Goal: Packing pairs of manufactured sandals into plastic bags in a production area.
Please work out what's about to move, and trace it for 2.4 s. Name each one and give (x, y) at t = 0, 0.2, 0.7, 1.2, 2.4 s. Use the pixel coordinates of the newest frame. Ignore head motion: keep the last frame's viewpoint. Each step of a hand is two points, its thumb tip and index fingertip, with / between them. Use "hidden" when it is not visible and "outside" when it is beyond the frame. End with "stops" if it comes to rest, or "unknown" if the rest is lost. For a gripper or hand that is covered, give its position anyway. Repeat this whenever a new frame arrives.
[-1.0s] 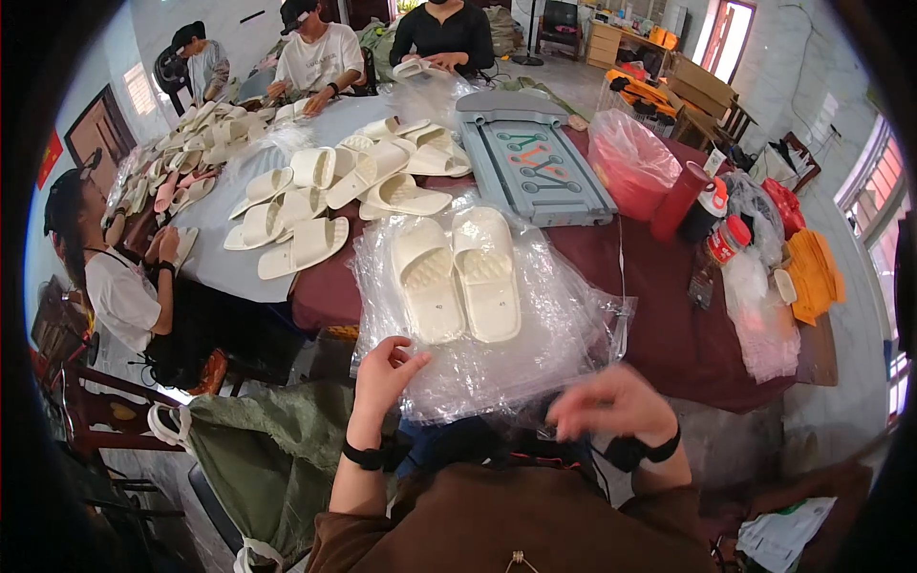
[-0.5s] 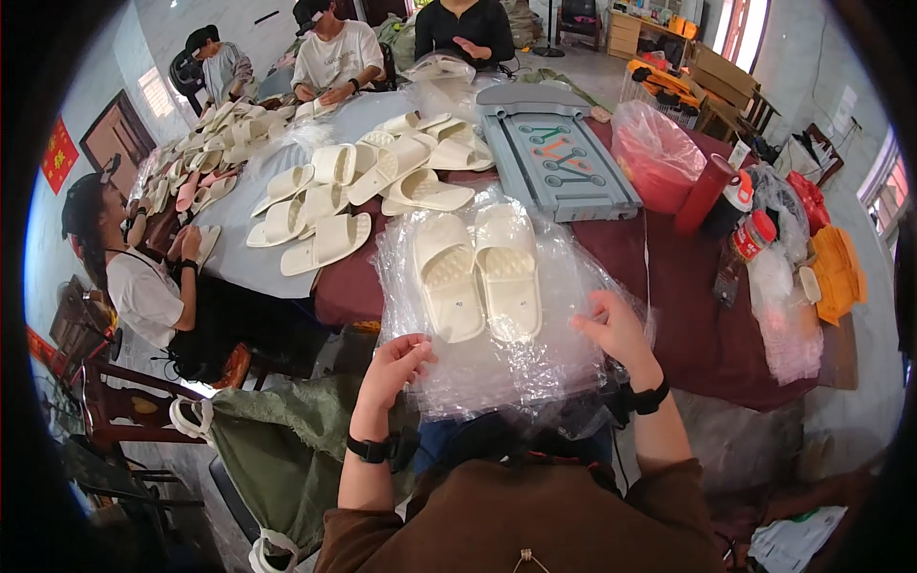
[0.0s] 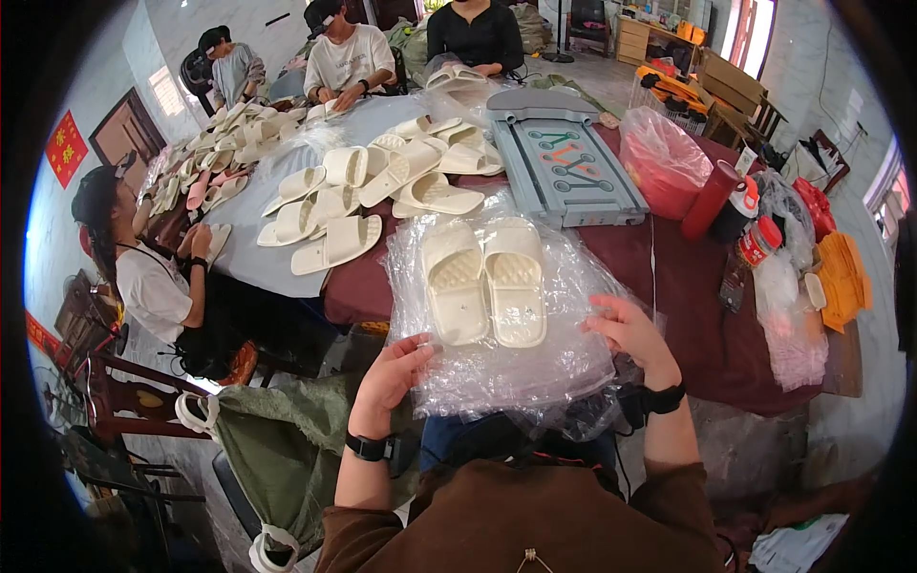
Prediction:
pair of cream sandals in a clear plastic bag: (486, 284) (487, 284) (484, 273) (484, 281) (240, 429)
left hand: (432, 349)/(435, 340) (442, 369)/(446, 353) (422, 304)/(420, 298) (440, 313)/(450, 303) (225, 436)/(218, 428)
right hand: (593, 324)/(589, 305) (592, 342)/(584, 322) (601, 274)/(610, 275) (551, 318)/(556, 296) (534, 351)/(537, 328)

